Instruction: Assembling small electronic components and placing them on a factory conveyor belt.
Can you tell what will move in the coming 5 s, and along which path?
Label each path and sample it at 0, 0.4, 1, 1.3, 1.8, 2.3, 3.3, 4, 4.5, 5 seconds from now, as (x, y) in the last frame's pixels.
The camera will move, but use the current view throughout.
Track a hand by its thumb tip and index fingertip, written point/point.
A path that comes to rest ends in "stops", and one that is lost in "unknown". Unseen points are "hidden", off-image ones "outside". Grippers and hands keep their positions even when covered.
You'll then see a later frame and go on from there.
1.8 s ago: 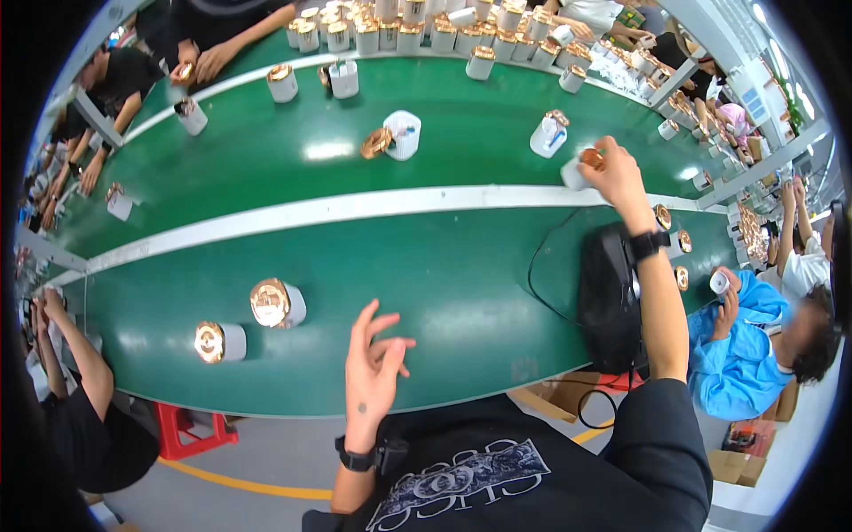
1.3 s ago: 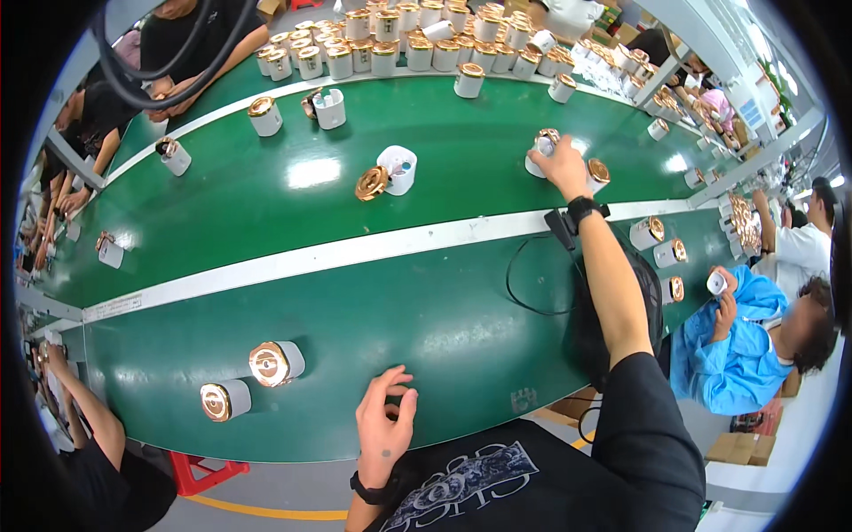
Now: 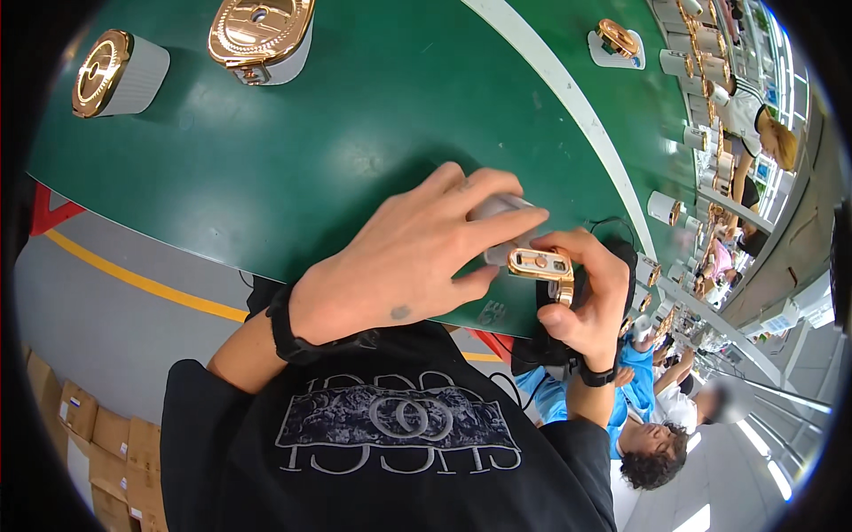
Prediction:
white speaker with gold lid: (522, 245) (536, 235) (545, 210) (557, 209) (556, 199) (542, 203) (517, 215) (510, 250) (513, 262) (514, 269)
left hand: (484, 272)/(521, 215) (516, 247)/(528, 210) (511, 228)/(518, 211) (507, 232)/(513, 219) (501, 236)/(503, 210) (501, 228)/(512, 203) (501, 236)/(506, 200) (484, 288)/(517, 206) (487, 288)/(513, 219) (487, 288)/(515, 218)
right hand: (516, 304)/(534, 234) (602, 225)/(561, 204) (567, 230)/(560, 225) (562, 240)/(561, 237) (532, 259)/(561, 248) (506, 277)/(548, 248) (499, 247)/(536, 221) (488, 279)/(524, 233) (491, 286)/(528, 238) (489, 292)/(532, 240)

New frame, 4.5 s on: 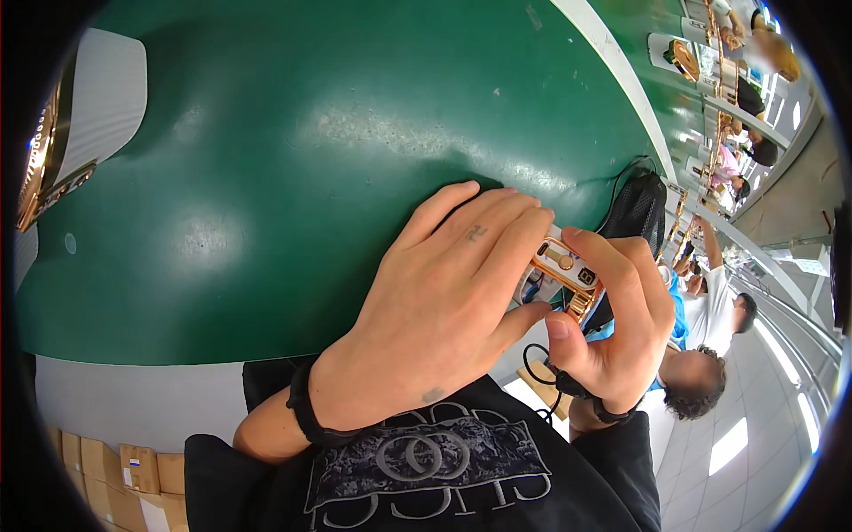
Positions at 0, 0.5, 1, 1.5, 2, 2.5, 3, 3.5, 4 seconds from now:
white speaker with gold lid: (556, 275) (556, 277) (537, 268) (516, 232) (680, 31) stops
white speaker with gold lid: (672, 55) (672, 55) (672, 55) (672, 55) (672, 55) (741, 128) (647, 240) (600, 271) (594, 252)
left hand: (526, 305)/(550, 216) (526, 305)/(551, 214) (521, 309)/(544, 217) (515, 245)/(509, 172) (401, 200)/(401, 108) (409, 207)/(426, 144) (544, 261)/(591, 161) (543, 266)/(572, 184) (558, 239)/(569, 168)
right hand: (533, 311)/(572, 241) (533, 325)/(577, 240) (497, 291)/(547, 183) (494, 245)/(544, 143) outside (667, 77)/(689, 80) (643, 264)/(646, 195) (671, 306)/(617, 194) (637, 281)/(622, 175)

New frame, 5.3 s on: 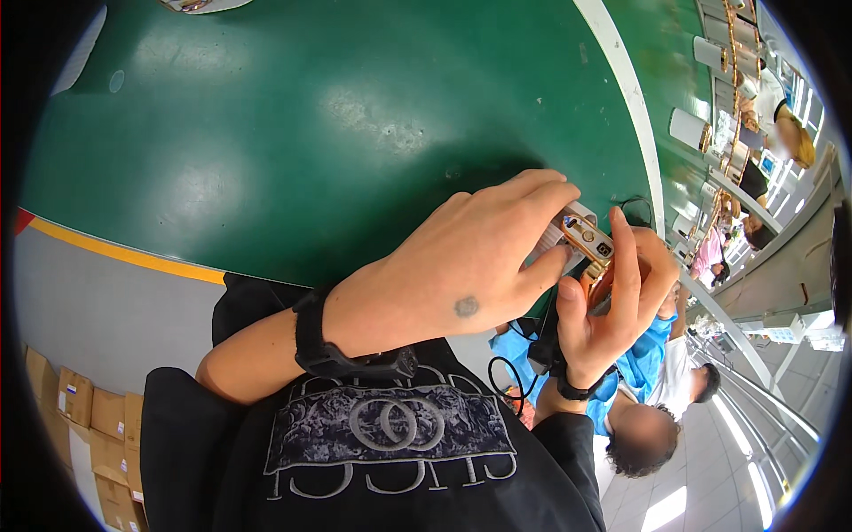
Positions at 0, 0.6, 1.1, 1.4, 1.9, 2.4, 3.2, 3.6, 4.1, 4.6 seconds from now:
white speaker with gold lid: (575, 239) (562, 246) (554, 193) (668, 85) (694, 77) stops
white speaker with gold lid: hidden hidden hidden hidden hidden outside (576, 166) (590, 146) (571, 164) (595, 149)
left hand: (551, 251)/(567, 194) (556, 276)/(578, 205) (571, 213)/(576, 158) (478, 144)/(474, 56) (404, 138)/(429, 86) (383, 132)/(404, 99) (505, 193)/(553, 106) (532, 186)/(557, 103) (517, 193)/(569, 105) (545, 168)/(586, 113)
right hand: (552, 280)/(612, 215) (521, 260)/(587, 193) (524, 219)/(589, 138) (656, 83)/(704, 69) (675, 8)/(721, 31) outside (590, 220)/(597, 199) (554, 219)/(610, 184) (570, 238)/(649, 174) (585, 226)/(638, 135)

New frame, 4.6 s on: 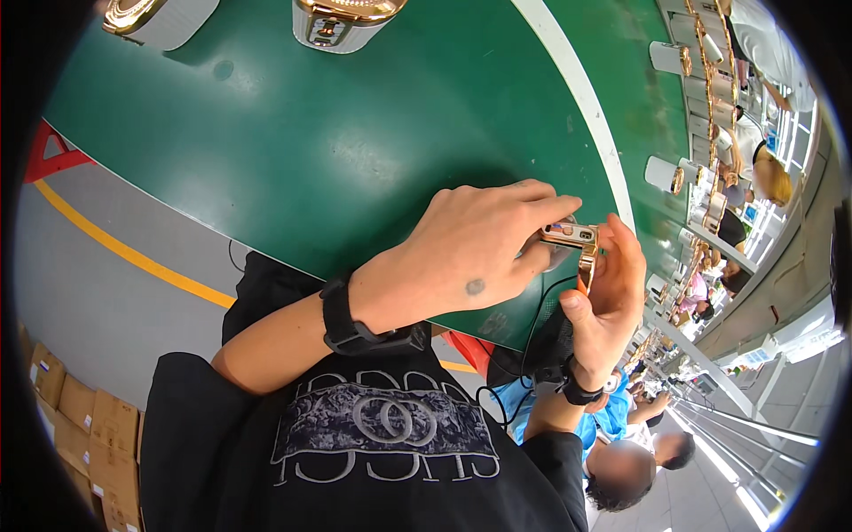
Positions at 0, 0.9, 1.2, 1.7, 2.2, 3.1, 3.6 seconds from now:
white speaker with gold lid: (564, 242) (575, 211) (578, 204) (578, 182) (577, 168) (605, 111) (622, 59)
left hand: (530, 247)/(565, 203) (542, 245)/(561, 192) (538, 246)/(560, 189) (542, 231)/(560, 177) (558, 209)/(565, 165) (556, 178)/(552, 130) (384, 94)/(393, 72)
right hand: (557, 293)/(606, 219) (542, 280)/(595, 223) (548, 278)/(605, 217) (550, 249)/(603, 195) (538, 238)/(588, 170) (580, 112)/(598, 110) (610, 29)/(643, 19)

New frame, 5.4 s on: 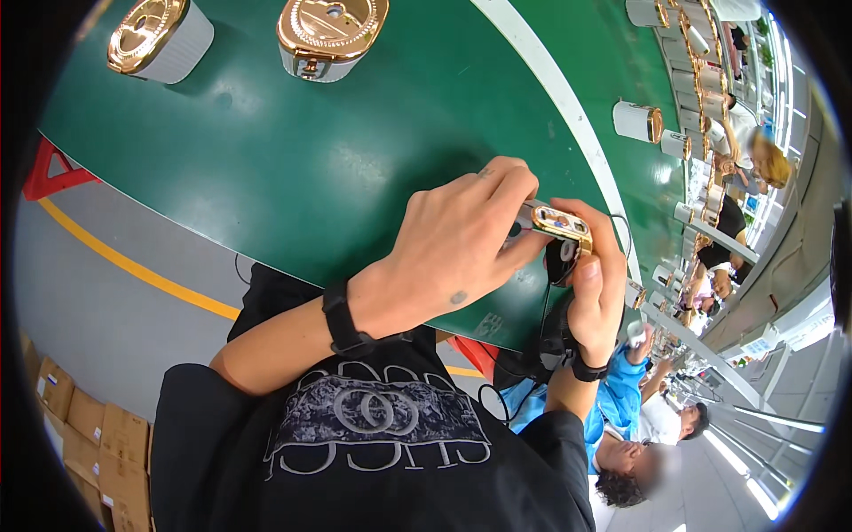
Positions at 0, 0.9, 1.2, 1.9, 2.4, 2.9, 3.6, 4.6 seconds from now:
white speaker with gold lid: (546, 229) (568, 187) (567, 172) (581, 174) (579, 169) (581, 166) (591, 168) (589, 169)
left hand: (530, 240)/(526, 192) (534, 211)/(543, 191) (541, 205)/(560, 182) (557, 194)/(557, 184) (564, 189)/(565, 163) (564, 195)/(570, 158) (565, 206)/(584, 159) (573, 198)/(590, 157)
right hand: (562, 259)/(567, 205) (588, 228)/(587, 220) (605, 229)/(587, 217) (600, 206)/(600, 199) (595, 198)/(608, 186) (582, 197)/(608, 182) (579, 213)/(612, 170) (574, 205)/(603, 154)

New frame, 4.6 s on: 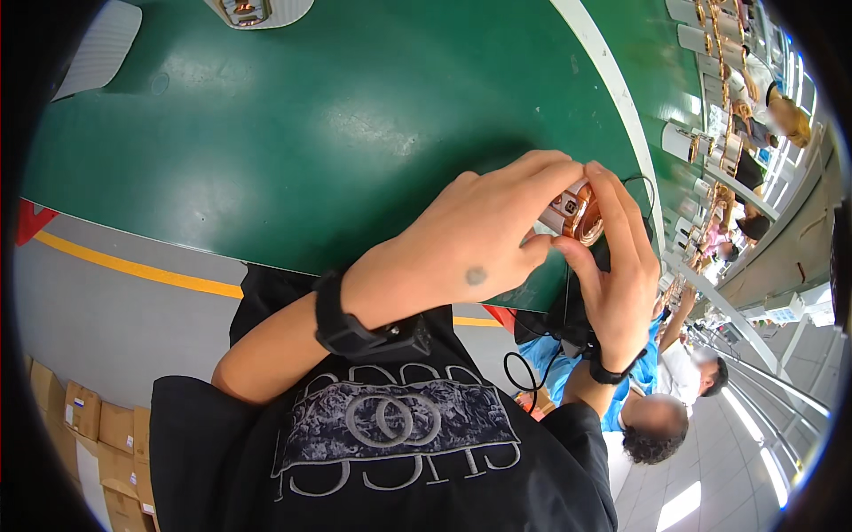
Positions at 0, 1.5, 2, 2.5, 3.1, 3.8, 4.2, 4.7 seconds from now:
white speaker with gold lid: (570, 211) (628, 33) (628, 34) (634, 40) (651, 58) stops
white speaker with gold lid: hidden hidden hidden hidden (495, 78) (491, 106) (496, 118) (495, 111)
left hand: (552, 234)/(578, 173) (401, 291)/(480, 153) unknown
right hand: (554, 242)/(597, 169) (615, 34)/(660, 28) (612, 38)/(657, 32) (618, 44)/(664, 37) (548, 70)/(470, 47) (477, 192)/(528, 89) (493, 191)/(547, 105) (496, 182)/(550, 95)

